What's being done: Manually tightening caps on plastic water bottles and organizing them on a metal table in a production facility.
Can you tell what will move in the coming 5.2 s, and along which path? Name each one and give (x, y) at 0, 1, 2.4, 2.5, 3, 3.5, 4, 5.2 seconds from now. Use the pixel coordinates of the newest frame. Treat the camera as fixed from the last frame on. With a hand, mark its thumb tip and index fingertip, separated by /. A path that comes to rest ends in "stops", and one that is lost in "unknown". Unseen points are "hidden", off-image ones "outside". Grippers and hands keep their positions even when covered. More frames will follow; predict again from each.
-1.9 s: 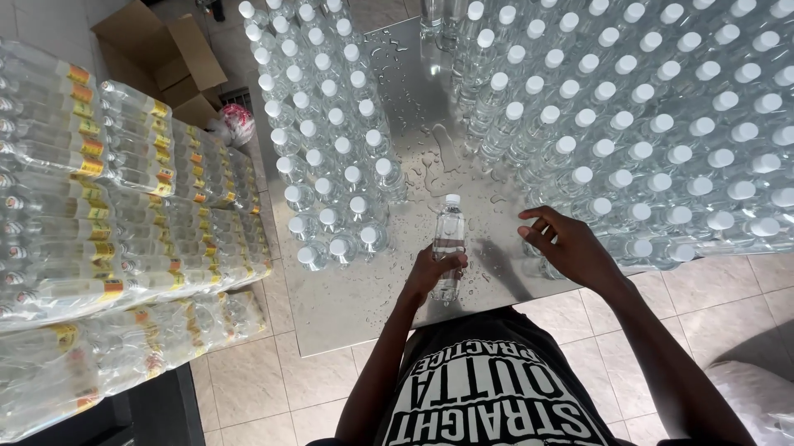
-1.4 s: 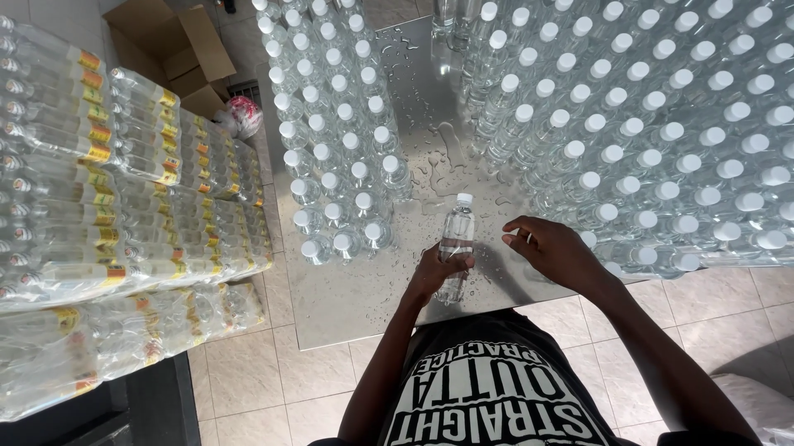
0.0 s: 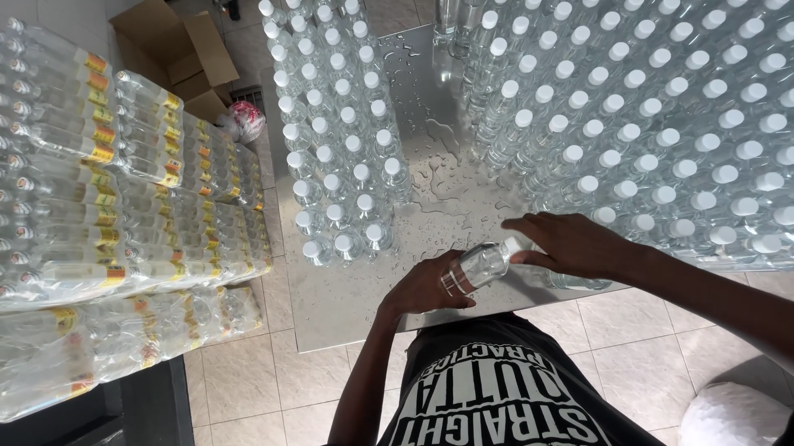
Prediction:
clear water bottle with white cap: (474, 269) (457, 273) (446, 308) (447, 288) (456, 251) (408, 221) (401, 212) (401, 212)
clear water bottle with white cap: hidden hidden hidden hidden hidden hidden (552, 243) (482, 240)
left hand: (476, 306)/(471, 256) (465, 311)/(469, 272) (432, 335)/(466, 320) (446, 311)/(460, 293) (459, 273)/(437, 238) (449, 298)/(424, 273) (425, 251)/(409, 234) (498, 261)/(488, 239)
right hand: (510, 259)/(511, 229) (497, 255)/(483, 226) (483, 255)/(500, 263) (477, 218)/(509, 245) (463, 216)/(467, 218) (406, 214)/(406, 200) (557, 225)/(554, 208) (539, 214)/(547, 176)

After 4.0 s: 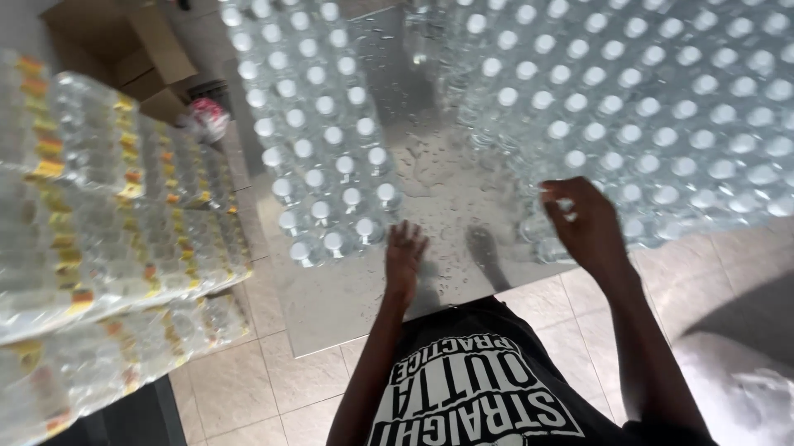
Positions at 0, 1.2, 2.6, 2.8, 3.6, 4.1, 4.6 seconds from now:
clear water bottle with white cap: (541, 221) (468, 224) (462, 235) (468, 248) (467, 260) (465, 259) (461, 306)
left hand: (413, 240)/(394, 224) (488, 243)/(476, 222) (485, 266)/(473, 229) (481, 283)/(472, 237) (470, 292)/(462, 241) (469, 294)/(465, 245) (442, 335)/(470, 329)
right hand: (544, 202)/(540, 185) (527, 193)/(531, 153) (512, 208)/(505, 182) (504, 223)/(500, 205) (511, 251)/(510, 230) (503, 246)/(504, 226) (513, 317)/(518, 281)

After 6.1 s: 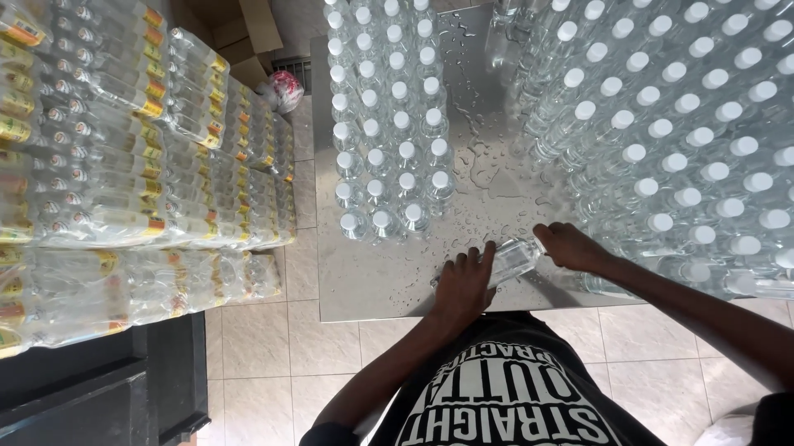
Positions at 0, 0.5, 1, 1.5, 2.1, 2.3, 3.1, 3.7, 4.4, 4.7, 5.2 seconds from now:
clear water bottle with white cap: (501, 264) (452, 246) (449, 226) stops
clear water bottle with white cap: (617, 284) (617, 284) (617, 284) (617, 284) (600, 283) (608, 294) (522, 254) (526, 255) (522, 278) (522, 296) (544, 289)
left hand: (491, 288)/(491, 244) (466, 268)/(435, 238) (455, 241)/(457, 236) (452, 251)/(452, 239) (575, 301)/(574, 264) (617, 336)/(610, 258) (543, 243)/(532, 247) (545, 279)/(532, 251) (526, 314)/(537, 275) (517, 317)/(545, 302) (522, 304)/(577, 310)
right hand: (538, 240)/(544, 254) (449, 236)/(453, 224) (456, 231)/(461, 204) (469, 245)/(478, 212) (619, 286)/(637, 278) (607, 298)/(617, 283) (647, 249)/(641, 229) (561, 220)/(555, 206) (568, 271)/(560, 241) (582, 287)/(583, 266) (599, 255)/(598, 248)

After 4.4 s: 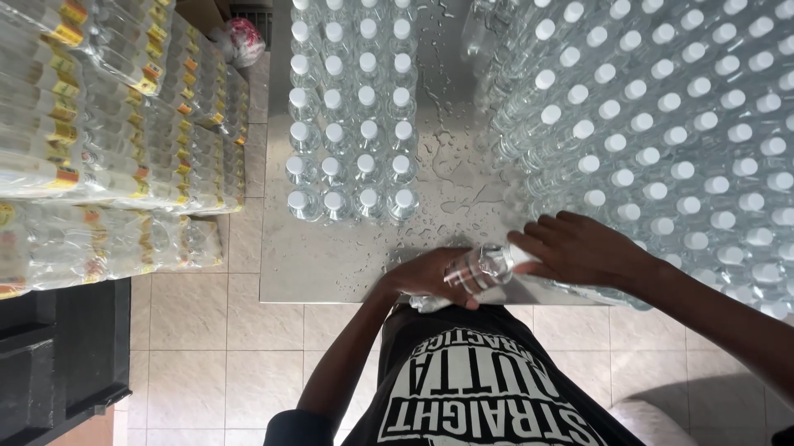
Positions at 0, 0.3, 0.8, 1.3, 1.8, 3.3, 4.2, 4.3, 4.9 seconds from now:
clear water bottle with white cap: (474, 273) (471, 290) (493, 286) (483, 190) outside outside stops
clear water bottle with white cap: hidden hidden outside outside hidden outside (495, 210) (486, 205) (495, 199)
left hand: (473, 308)/(488, 270) (464, 311)/(492, 297) (471, 299)/(522, 309) (470, 204)/(483, 156) (452, 113)/(427, 61) (389, 162)/(381, 139) (512, 213)/(508, 199) (505, 207)/(495, 196) (519, 208)/(499, 193)
right hand: (518, 269)/(514, 239) (529, 286)/(532, 265) (552, 259)/(550, 251) (527, 145)/(523, 174) outside outside (553, 151)/(550, 118) (576, 162)/(572, 131) (568, 185)/(556, 170)

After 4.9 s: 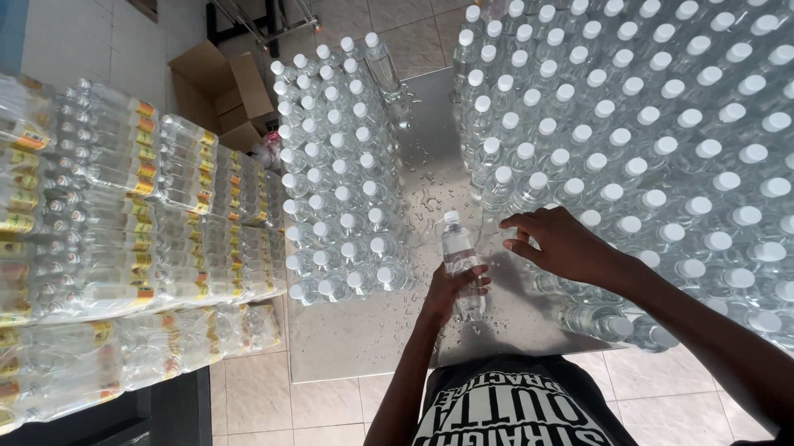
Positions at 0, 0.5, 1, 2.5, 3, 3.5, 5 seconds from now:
clear water bottle with white cap: (462, 263) (456, 290) (461, 320) (490, 281) (441, 154) (394, 94) (387, 94)
left hand: (482, 268)/(471, 253) (474, 327)/(466, 274) (462, 360)/(470, 306) (473, 316)/(461, 253) (465, 179)/(408, 139) (450, 254)/(397, 225) (461, 277)/(426, 238)
right hand: (512, 243)/(503, 229) (486, 257)/(477, 237) (505, 314)/(494, 276) (502, 233)/(528, 260) (434, 123)/(437, 123) (386, 78)/(390, 67) (451, 207)/(454, 189)

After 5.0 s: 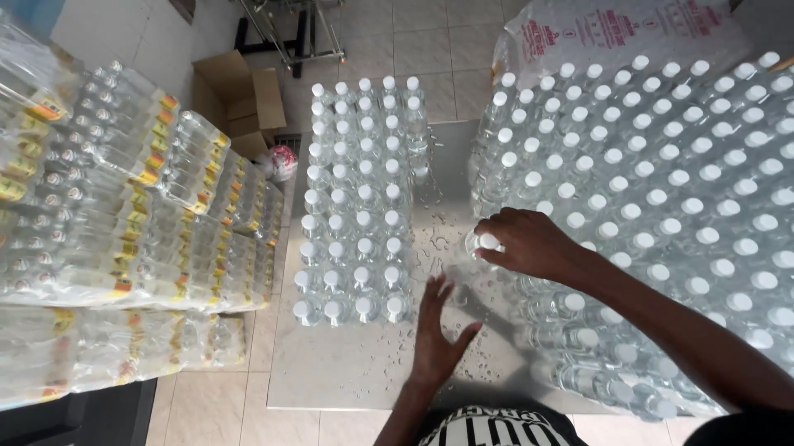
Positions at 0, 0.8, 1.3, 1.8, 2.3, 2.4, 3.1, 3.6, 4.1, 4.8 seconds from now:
clear water bottle with white cap: (476, 251) (466, 314) (488, 335) (476, 350) (476, 365) (475, 366) (466, 385) (469, 396) (475, 320) (449, 169)
left hand: (480, 325)/(449, 280) (483, 319)/(477, 315) (509, 374)/(500, 331) (483, 392)/(490, 338) (470, 401)/(478, 356) (469, 408)/(480, 359) (452, 417)/(481, 400) (451, 422)/(502, 406) (456, 352)/(464, 301) (465, 280)/(431, 230)
right hand: (478, 254)/(481, 237) (565, 319)/(557, 299) (525, 307)/(513, 287) (520, 338)/(507, 301) (510, 343)/(552, 385) (513, 338)/(549, 374) (510, 364)/(523, 355) (524, 372)/(523, 359) (509, 294)/(525, 308) (438, 151)/(447, 140)

